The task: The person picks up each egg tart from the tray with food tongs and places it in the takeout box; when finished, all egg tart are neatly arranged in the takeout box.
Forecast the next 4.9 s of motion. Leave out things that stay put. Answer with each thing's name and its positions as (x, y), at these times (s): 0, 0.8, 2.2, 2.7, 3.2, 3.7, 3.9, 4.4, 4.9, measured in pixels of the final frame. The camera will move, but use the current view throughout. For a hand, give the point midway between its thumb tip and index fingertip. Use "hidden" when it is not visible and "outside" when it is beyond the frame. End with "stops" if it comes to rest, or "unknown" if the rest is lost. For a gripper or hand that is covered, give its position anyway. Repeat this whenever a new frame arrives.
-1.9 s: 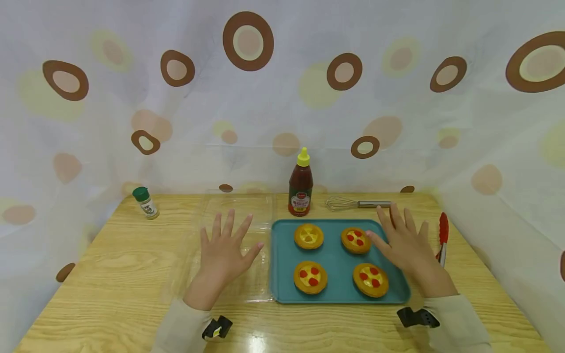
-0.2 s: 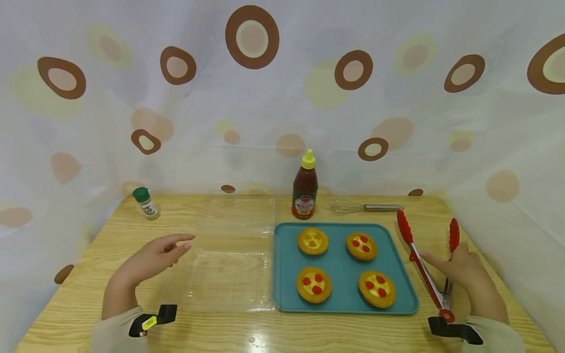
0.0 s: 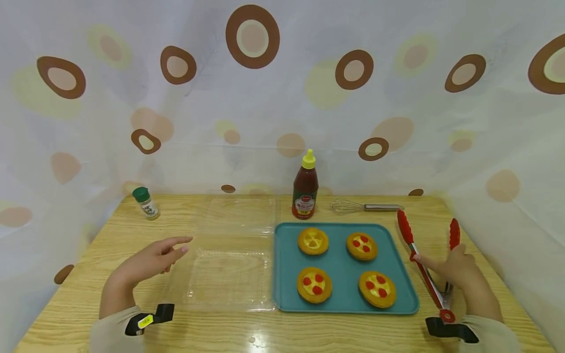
red-tipped metal tongs: (437, 267) (437, 267) (416, 243) (405, 254) (408, 259) (408, 259) (407, 261) (405, 261) (402, 258)
left hand: (201, 240) (194, 248) (195, 252) stops
right hand: (441, 247) (437, 250) (418, 235) (404, 244) (408, 250) (407, 254) (407, 255) (408, 256) (403, 250)

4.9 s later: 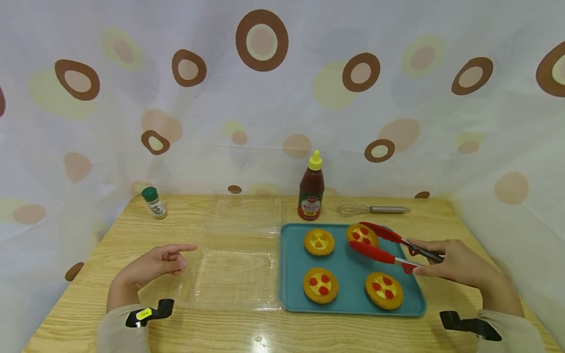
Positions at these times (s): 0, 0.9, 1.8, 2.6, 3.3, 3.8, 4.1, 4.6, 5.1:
red-tipped metal tongs: (411, 255) (348, 249) (286, 253) (263, 257) (261, 257) (262, 259) (261, 257) (263, 259) (290, 258)
egg tart with red fruit: (362, 237) (294, 239) (239, 252) (220, 259) stops
right hand: (410, 252) (351, 246) (288, 250) (266, 254) (264, 254) (265, 254) (264, 253) (270, 254) (295, 254)

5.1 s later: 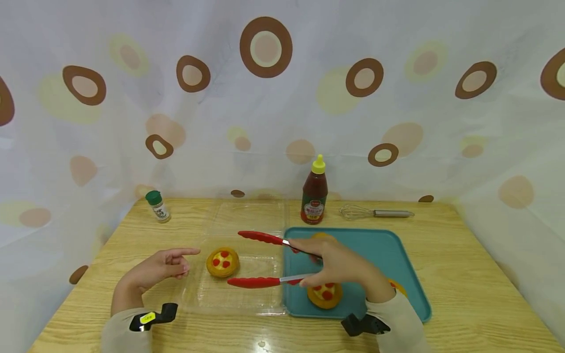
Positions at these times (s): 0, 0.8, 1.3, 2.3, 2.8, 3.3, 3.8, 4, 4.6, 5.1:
red-tipped metal tongs: (293, 263) (360, 251) (368, 252) (367, 257) (365, 258) (364, 257) (365, 258) (365, 258) (367, 252) (352, 252)
egg tart with yellow fruit: (323, 241) (323, 241) (323, 241) (323, 241) (323, 241) (323, 241) (323, 246) (323, 246) (322, 237) (305, 239)
right hand: (299, 258) (363, 248) (370, 250) (367, 252) (365, 254) (364, 254) (365, 254) (365, 254) (368, 250) (356, 250)

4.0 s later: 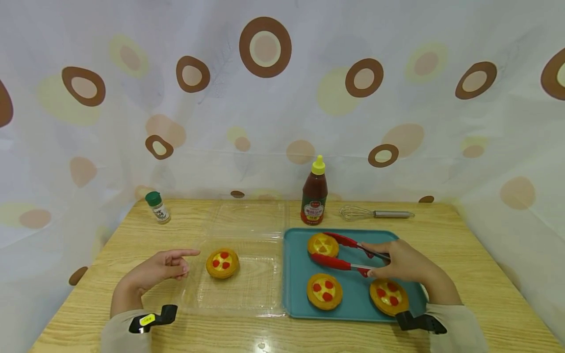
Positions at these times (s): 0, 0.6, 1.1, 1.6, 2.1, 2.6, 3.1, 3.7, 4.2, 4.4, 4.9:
red-tipped metal tongs: (365, 259) (367, 252) (352, 253) (324, 256) (301, 259) (293, 258) (291, 259) (297, 261) (315, 260) (324, 260) (349, 266)
egg tart with yellow fruit: (323, 247) (321, 238) (304, 240) (274, 252) (256, 259) stops
right hand: (366, 255) (368, 251) (356, 250) (327, 255) (305, 257) (297, 257) (293, 257) (301, 258) (320, 257) (328, 258) (353, 262)

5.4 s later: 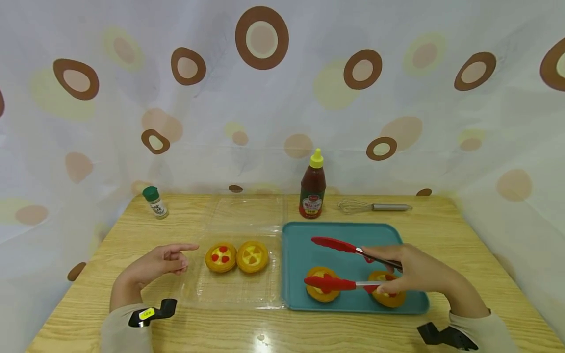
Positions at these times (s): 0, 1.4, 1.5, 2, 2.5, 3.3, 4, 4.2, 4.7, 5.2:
red-tipped metal tongs: (368, 268) (442, 299) (442, 300) (440, 301) (432, 287) (394, 249) (338, 250) (326, 252) (298, 260) (270, 269)
egg tart with red fruit: (387, 289) (387, 289) (387, 289) (386, 287) (381, 274) (347, 241) (291, 248) (280, 253) (251, 267) (225, 279)
right hand: (371, 264) (439, 292) (440, 294) (438, 295) (431, 283) (398, 247) (343, 247) (331, 250) (303, 257) (275, 265)

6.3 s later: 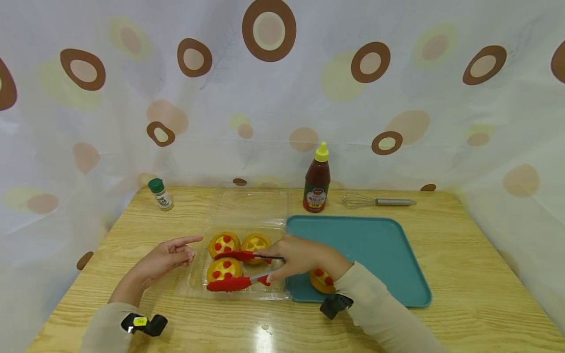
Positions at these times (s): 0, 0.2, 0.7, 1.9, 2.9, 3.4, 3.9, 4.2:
red-tipped metal tongs: (266, 267) (266, 266) (268, 264) (353, 263) (378, 285) stops
right hand: (269, 263) (269, 262) (274, 260) (357, 259) (380, 280) stops

